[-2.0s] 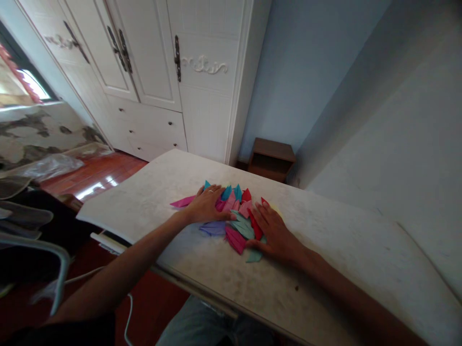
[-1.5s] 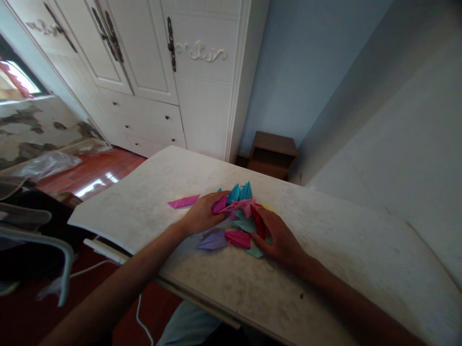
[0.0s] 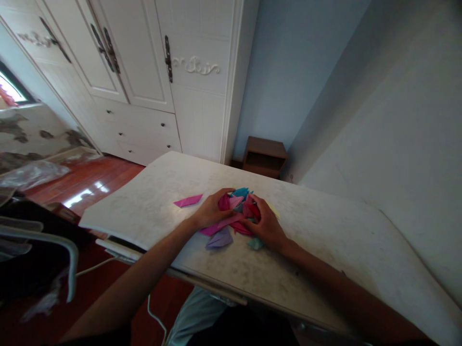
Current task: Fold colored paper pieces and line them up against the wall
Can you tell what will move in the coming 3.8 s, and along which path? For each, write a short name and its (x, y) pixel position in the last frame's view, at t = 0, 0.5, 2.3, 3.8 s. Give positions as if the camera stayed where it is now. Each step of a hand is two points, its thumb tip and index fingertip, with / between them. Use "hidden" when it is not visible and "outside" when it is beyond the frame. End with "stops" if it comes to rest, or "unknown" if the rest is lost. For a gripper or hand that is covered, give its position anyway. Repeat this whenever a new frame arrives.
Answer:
long magenta folded paper: (211, 230) (193, 225) stops
wide deep pink folded paper: (243, 228) (243, 240) stops
long light pink folded paper: (230, 221) (213, 220) stops
left hand: (235, 212)/(235, 190) (233, 207)/(233, 194) (208, 198)/(207, 193) (226, 243)/(228, 215)
right hand: (240, 219)/(248, 195) (245, 215)/(247, 201) (250, 218)/(250, 202) (239, 233)/(234, 212)

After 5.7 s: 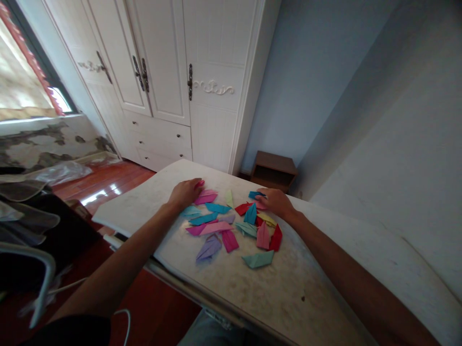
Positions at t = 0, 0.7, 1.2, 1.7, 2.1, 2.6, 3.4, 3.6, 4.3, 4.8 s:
small pink folded paper: (206, 193) hidden hidden hidden hidden (197, 192) (192, 192) stops
slim bright pink folded paper: (205, 199) (205, 199) (205, 199) (205, 199) (208, 198) (212, 197) (216, 194) stops
salmon pink folded paper: (263, 236) (263, 236) (263, 236) (263, 236) (263, 236) (263, 236) (264, 243) (264, 241) (255, 243) (255, 243)
short mint green folded paper: (246, 229) (246, 229) (246, 229) (246, 229) (246, 229) (246, 229) (246, 229) (246, 229) (255, 218) (274, 216)
left hand: (201, 186)/(202, 181) (206, 210)/(210, 200) (198, 207)/(203, 203) (197, 205)/(199, 196) (198, 203)/(199, 193) (195, 199)/(197, 195) (209, 241)/(217, 226) (208, 247)/(216, 233) (216, 240)/(217, 219) (224, 238)/(224, 220)
right hand: (256, 196)/(255, 194) (220, 206)/(218, 205) (239, 213)/(238, 207) (225, 198)/(222, 195) (202, 208)/(202, 205) (211, 206)/(217, 202) (263, 248)/(254, 231) (262, 241)/(254, 220) (256, 226)/(251, 213) (279, 222)/(275, 212)

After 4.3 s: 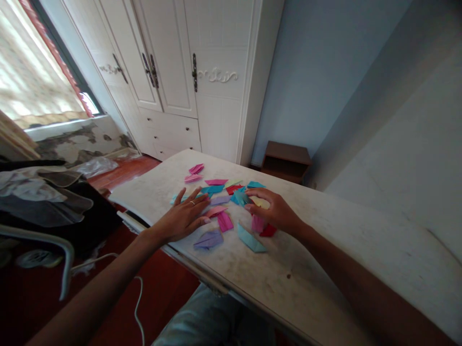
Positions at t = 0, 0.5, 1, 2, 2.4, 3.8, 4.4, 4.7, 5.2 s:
long blue folded paper: (212, 190) (212, 190) (212, 190) (212, 190) (212, 190) hidden (187, 184) (182, 185) (182, 185)
short blue folded paper: (240, 196) (240, 196) (240, 197) (242, 197) (242, 193) (246, 189) (247, 190) (247, 190) (243, 183)
yellow folded paper: (262, 203) (262, 203) hidden hidden hidden hidden (268, 198) (273, 198) (273, 198)
short mint green folded paper: (248, 201) (271, 201) (267, 209) hidden hidden hidden (290, 223) stops
left hand: (208, 219)/(212, 202) (215, 217)/(218, 203) (254, 218)/(260, 206) (244, 214)/(245, 197) (245, 205)/(246, 186) (209, 199)/(211, 187) (188, 200)/(189, 187) (191, 216)/(196, 198) (212, 257)/(221, 246)
right hand: (246, 207)/(243, 196) (274, 206)/(273, 197) (260, 211)/(259, 208) (258, 200)/(255, 193) (255, 199)/(249, 195) (256, 207)/(241, 197) (272, 200)/(266, 196) (273, 201)/(269, 197) (257, 195)/(246, 189)

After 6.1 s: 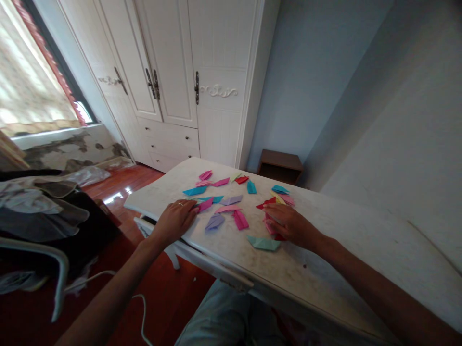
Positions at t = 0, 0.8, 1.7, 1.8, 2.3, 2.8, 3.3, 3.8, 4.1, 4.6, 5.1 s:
long magenta folded paper: (205, 205) (213, 211) (209, 213) stops
small light pink folded paper: (287, 200) (287, 200) (287, 200) (287, 200) (279, 190) (271, 188) (270, 190) (277, 192) stops
salmon pink folded paper: (270, 226) (282, 227) (268, 212) stops
long red folded paper: hidden (292, 241) (286, 223) stops
left hand: (198, 210)/(199, 205) (210, 216)/(210, 212) (273, 260)/(282, 257) (281, 262)/(288, 263) (276, 250)/(282, 253) (270, 249)/(276, 253) (269, 248)/(276, 252) (268, 247)/(275, 250) (267, 246)/(274, 247) (268, 248)/(265, 264) (272, 253)/(257, 270)
right hand: (268, 221)/(260, 213) (289, 230)/(281, 221) (311, 224)/(305, 216) (311, 228)/(305, 220) (289, 198)/(278, 195) (275, 191)/(265, 187) (279, 196)/(263, 190) (292, 204)/(276, 197) (292, 208)/(279, 202) (310, 217)/(300, 217) (356, 276)/(358, 292)

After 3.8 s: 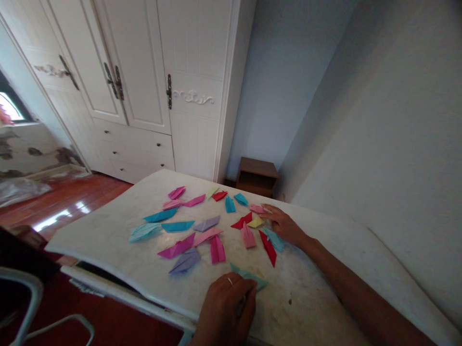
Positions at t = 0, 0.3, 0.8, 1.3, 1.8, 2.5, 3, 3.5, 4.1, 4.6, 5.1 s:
mint green folded paper boat: (249, 277) (249, 277) (249, 277) (249, 277) (249, 277) (249, 277) (249, 277) (249, 277) (260, 281) (290, 292) (297, 287)
left hand: (250, 290)/(258, 292) (249, 290)/(257, 290) (250, 295)/(247, 318) (255, 299)/(237, 331) (255, 285)/(231, 304) (253, 284)/(230, 308) (255, 288)/(247, 319) (248, 279)/(234, 258) (249, 286)/(241, 284) (281, 296)/(272, 298) (289, 287)/(274, 269)
right hand: (273, 221)/(256, 215) (273, 227)/(260, 222) (292, 240)/(282, 240) (342, 309)/(346, 330) (340, 305)/(331, 310) (325, 302)/(309, 303) (324, 306)/(308, 304) (324, 306)/(306, 299) (322, 308)/(305, 299) (308, 308)/(297, 291) (314, 298)/(305, 300)

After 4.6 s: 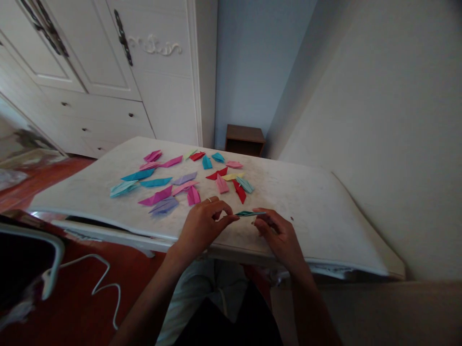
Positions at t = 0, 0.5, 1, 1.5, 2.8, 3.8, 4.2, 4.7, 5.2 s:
mint green folded paper boat: (247, 213) (248, 207) (256, 208) (274, 206) (324, 184) (326, 177) (323, 179) stops
left hand: (238, 215)/(232, 219) (239, 205)/(233, 199) (249, 208)/(245, 207) (267, 204)/(259, 202) (321, 180)/(318, 180) (325, 183)/(320, 183) (320, 191)/(322, 188) (255, 217)/(253, 217) (214, 221)/(208, 224)
right hand: (257, 220)/(253, 213) (259, 211)/(255, 215) (265, 211)/(262, 214) (285, 210)/(281, 214) (326, 206)/(320, 209) (322, 208)/(316, 211) (322, 207)/(315, 210) (281, 192)/(277, 196) (207, 187)/(202, 188)

